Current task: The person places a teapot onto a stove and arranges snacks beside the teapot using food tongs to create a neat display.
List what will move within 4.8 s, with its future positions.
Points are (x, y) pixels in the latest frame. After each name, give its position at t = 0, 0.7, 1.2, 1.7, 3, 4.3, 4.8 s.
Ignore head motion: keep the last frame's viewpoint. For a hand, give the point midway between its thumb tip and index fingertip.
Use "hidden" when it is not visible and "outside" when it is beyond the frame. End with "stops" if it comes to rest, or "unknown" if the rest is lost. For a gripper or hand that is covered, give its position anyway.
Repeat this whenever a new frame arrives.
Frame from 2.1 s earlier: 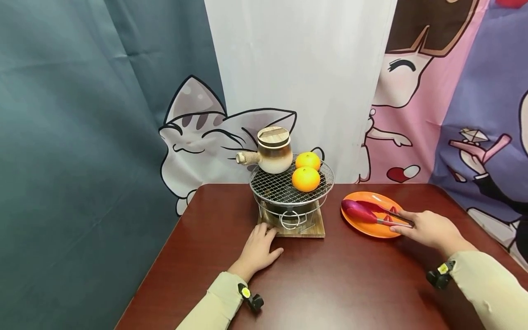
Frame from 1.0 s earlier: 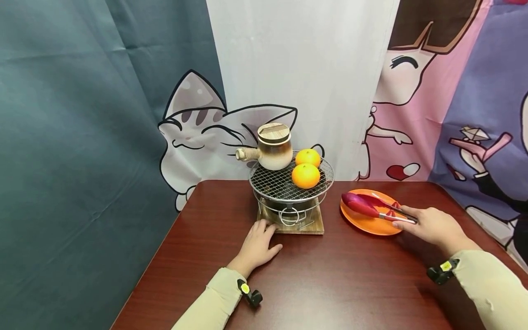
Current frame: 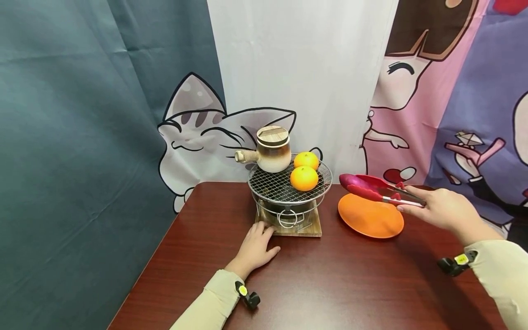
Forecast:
red-tipped metal food tongs: (392, 195) (393, 178) (384, 172) (367, 169) (316, 173) (295, 173) (290, 177)
purple sweet potato: (354, 183) (352, 166) (339, 160) (321, 158) (276, 170) (270, 174) (271, 179)
right hand: (403, 198) (407, 182) (395, 176) (377, 172) (325, 175) (302, 181) (300, 184)

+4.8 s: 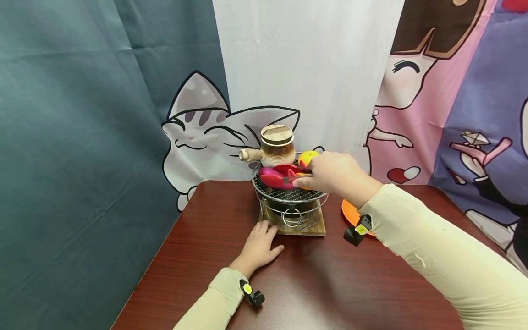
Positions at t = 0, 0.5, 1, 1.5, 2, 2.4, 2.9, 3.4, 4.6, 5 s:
red-tipped metal food tongs: (295, 176) (295, 175) (295, 175) (294, 175) (304, 166) (322, 159) (352, 153) (379, 154) (424, 172) (433, 184)
right hand: (305, 183) (306, 182) (306, 183) (306, 184) (311, 170) (328, 164) (356, 156) (384, 156) (438, 172) (447, 184)

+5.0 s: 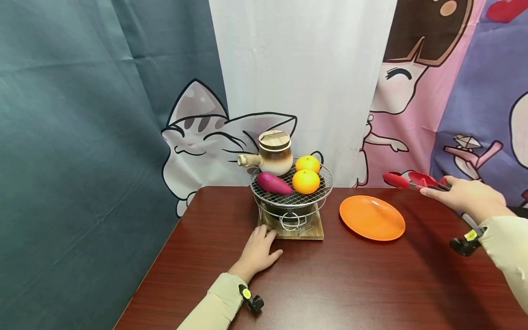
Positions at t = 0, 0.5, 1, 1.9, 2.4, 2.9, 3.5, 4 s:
red-tipped metal food tongs: (427, 186) (436, 200) (446, 209) (440, 222) stops
right hand: (440, 186) (449, 203) (458, 218) (448, 228) (449, 231) stops

